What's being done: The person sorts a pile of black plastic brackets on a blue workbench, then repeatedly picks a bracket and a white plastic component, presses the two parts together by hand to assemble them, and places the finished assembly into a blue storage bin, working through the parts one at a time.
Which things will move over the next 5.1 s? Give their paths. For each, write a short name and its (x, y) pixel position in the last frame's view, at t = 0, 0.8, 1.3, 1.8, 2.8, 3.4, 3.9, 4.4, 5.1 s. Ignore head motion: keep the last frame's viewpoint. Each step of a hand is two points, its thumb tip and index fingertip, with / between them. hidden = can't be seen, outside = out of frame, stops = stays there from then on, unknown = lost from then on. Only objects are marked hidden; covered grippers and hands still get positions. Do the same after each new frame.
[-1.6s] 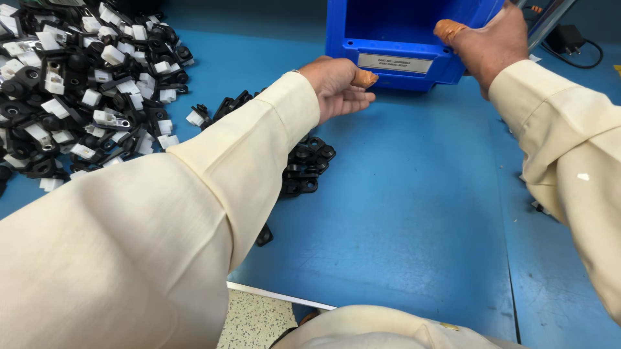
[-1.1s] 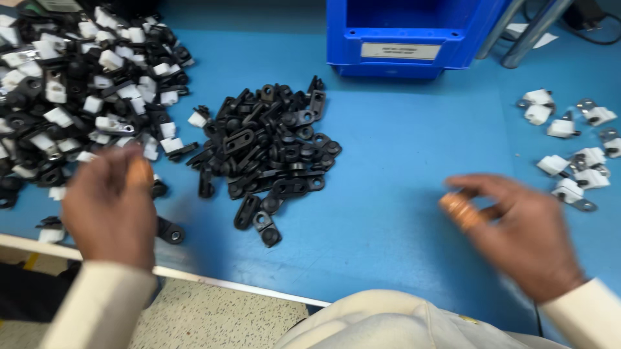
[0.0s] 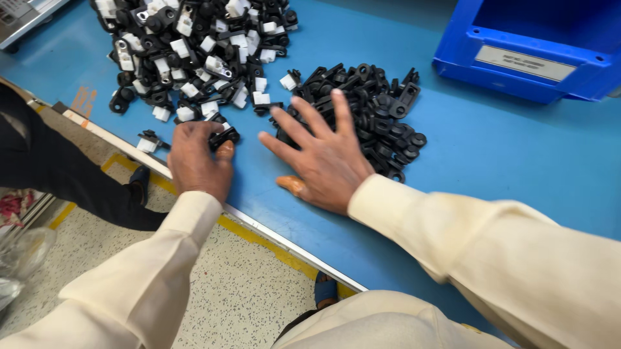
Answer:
pile of black brackets: (367, 114) (396, 106) (401, 121) (406, 129) stops
black plastic bracket: hidden hidden hidden (497, 163) (527, 187) (557, 231) (532, 229) (577, 261) (563, 254)
assembled black and white part: (290, 80) (297, 95) hidden hidden hidden hidden hidden hidden hidden
left hand: (230, 147)/(220, 128) (345, 111)/(335, 80) (283, 80)/(284, 70) (398, 113)/(416, 101) (510, 197)/(527, 173) (553, 235)/(533, 223) (531, 223)/(511, 209) (562, 237)/(542, 232) (541, 238)/(530, 245)
right hand: (273, 179)/(266, 133) (371, 159)/(386, 141) (427, 189)/(436, 153) outside (608, 296)/outside outside (571, 266)/(598, 247) (595, 258)/(599, 238) (575, 247)/(589, 227)

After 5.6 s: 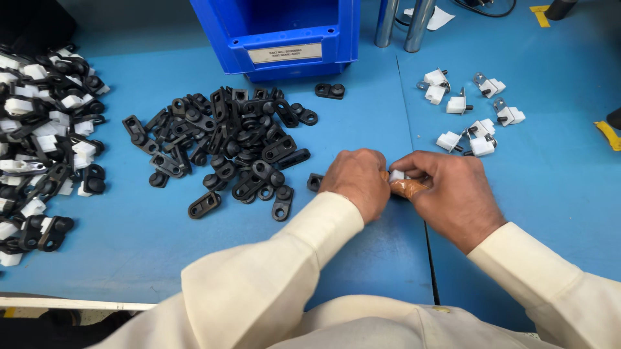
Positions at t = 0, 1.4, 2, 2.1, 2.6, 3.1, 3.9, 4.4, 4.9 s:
black plastic bracket: (396, 192) (396, 188) (398, 185) (399, 186) (389, 189) (385, 179) (367, 178) (366, 177) (370, 181)
white plastic component with metal tab: (397, 176) (390, 167) (389, 170) (389, 169) (387, 168) (382, 171) (361, 169) (366, 173) (370, 177)
left hand: (381, 176)/(383, 185) (378, 185)/(387, 184) (388, 185)/(386, 192) (384, 187)/(388, 192) (374, 181)/(382, 187) (389, 181)/(382, 190) (363, 183)/(369, 186) (372, 188)/(374, 190) (372, 192)/(376, 193)
right hand: (404, 185)/(396, 165) (401, 174)/(390, 159) (399, 169)/(388, 165) (397, 170)/(385, 162) (390, 175)/(383, 159) (399, 171)/(392, 174) (377, 153)/(377, 172) (373, 167)/(378, 183) (391, 165)/(384, 184)

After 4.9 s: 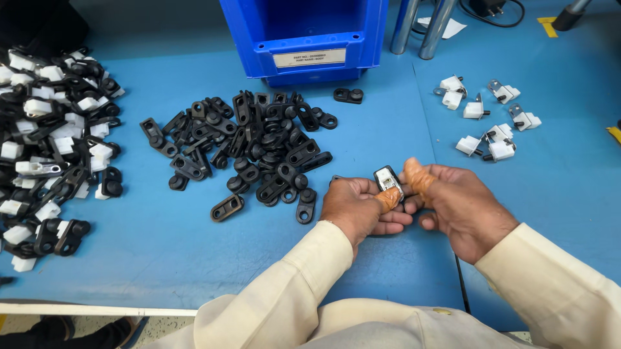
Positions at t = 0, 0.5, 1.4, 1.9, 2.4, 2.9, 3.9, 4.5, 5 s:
black plastic bracket: (389, 184) (395, 181) (392, 173) (415, 188) (415, 180) (417, 167) (409, 168) (344, 91) (282, 18)
white plastic component with metal tab: (387, 180) (392, 177) (390, 170) (415, 187) (415, 184) (419, 167) (413, 165) (349, 88) (288, 16)
black plastic bracket: (336, 180) (336, 180) (336, 180) (336, 180) (336, 180) (336, 180) (336, 180) (336, 180) (357, 193)
left hand: (391, 195)/(395, 196) (394, 192)/(398, 193) (395, 191)/(399, 187) (403, 187)/(405, 176) (412, 197)/(410, 184) (410, 187)/(410, 179) (403, 182)/(402, 164) (323, 207)/(324, 200) (344, 193)/(342, 182)
right hand: (410, 168)/(402, 187) (424, 190)/(409, 180) (417, 175)/(411, 178) (431, 183)/(423, 181) (436, 162)/(430, 172) (443, 179)/(432, 170) (436, 166)/(423, 163) (352, 165)/(352, 142) (410, 163)/(403, 150)

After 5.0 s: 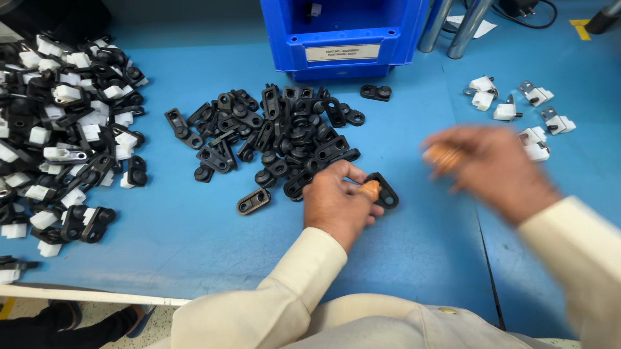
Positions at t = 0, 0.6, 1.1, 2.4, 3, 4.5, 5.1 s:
black plastic bracket: (382, 191) (390, 207) (391, 207) (426, 191) (424, 192) (417, 185) (416, 188)
white plastic component with metal tab: (482, 101) (467, 114) (455, 124) (438, 172) (430, 168) (420, 168) (423, 169)
left hand: (369, 191)/(367, 180) (377, 206)/(375, 194) (385, 203)/(372, 199) (413, 183)/(403, 178) (407, 178)/(399, 194) (418, 187)/(402, 200) (402, 190)/(393, 184)
right hand: (437, 163)/(428, 149) (495, 104)/(491, 91) (448, 132)/(463, 109) (435, 181)/(443, 165) (427, 177)/(435, 160) (425, 175)/(420, 161) (424, 179)/(422, 165)

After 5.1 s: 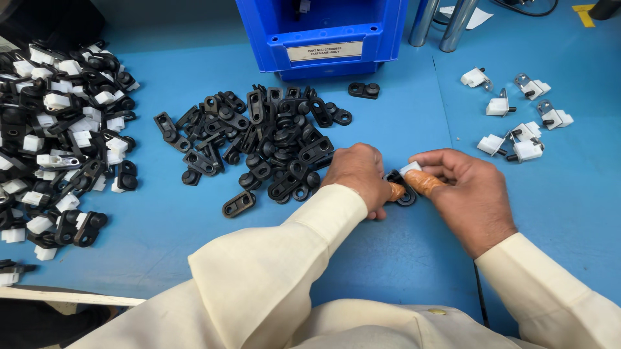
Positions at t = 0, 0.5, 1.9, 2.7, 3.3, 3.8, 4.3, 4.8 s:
black plastic bracket: (402, 189) (407, 190) (393, 182) (398, 189) (389, 185) (395, 190) (388, 182) (390, 181)
white plastic component with metal tab: (410, 169) (417, 174) (398, 167) (394, 173) stops
left hand: (390, 190)/(381, 185) (384, 183)/(384, 196) (395, 195)/(386, 191) (381, 183)/(386, 186) (390, 193)/(384, 197) (378, 186)/(383, 191) (399, 191)/(387, 197) (392, 182)/(389, 189)
right hand: (412, 178)/(411, 165) (421, 188)/(422, 163) (410, 175)/(398, 160) (411, 176)/(393, 159) (395, 172)/(392, 173) (396, 172)/(395, 176) (385, 169)/(395, 174) (394, 167)/(397, 177)

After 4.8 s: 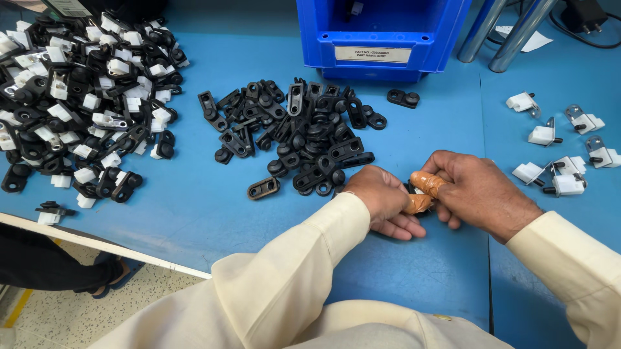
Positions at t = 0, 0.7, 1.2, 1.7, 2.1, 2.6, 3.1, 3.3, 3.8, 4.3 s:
black plastic bracket: (414, 194) (404, 181) (416, 187) (413, 185) (410, 182) (409, 174) (419, 180) (420, 188) (432, 186) (432, 177)
white plastic component with metal tab: (418, 190) (406, 174) (415, 182) (411, 180) (409, 178) (409, 171) (426, 177) (418, 187) (433, 189) (436, 177)
left hand: (415, 196)/(412, 202) (413, 187)/(410, 197) (422, 198)/(417, 205) (416, 198)/(416, 206) (412, 194)/(412, 201) (406, 196)/(417, 195) (430, 193)/(419, 191) (421, 196)/(427, 174) (428, 200)/(424, 189) (419, 192)/(422, 183)
right hand: (421, 181)/(422, 191) (429, 158)/(422, 170) (428, 179)/(429, 192) (433, 184)/(426, 199) (440, 181)/(426, 199) (437, 183)/(424, 196) (444, 188)/(436, 192) (445, 184)/(440, 191) (455, 170)/(449, 181) (455, 178)/(444, 181)

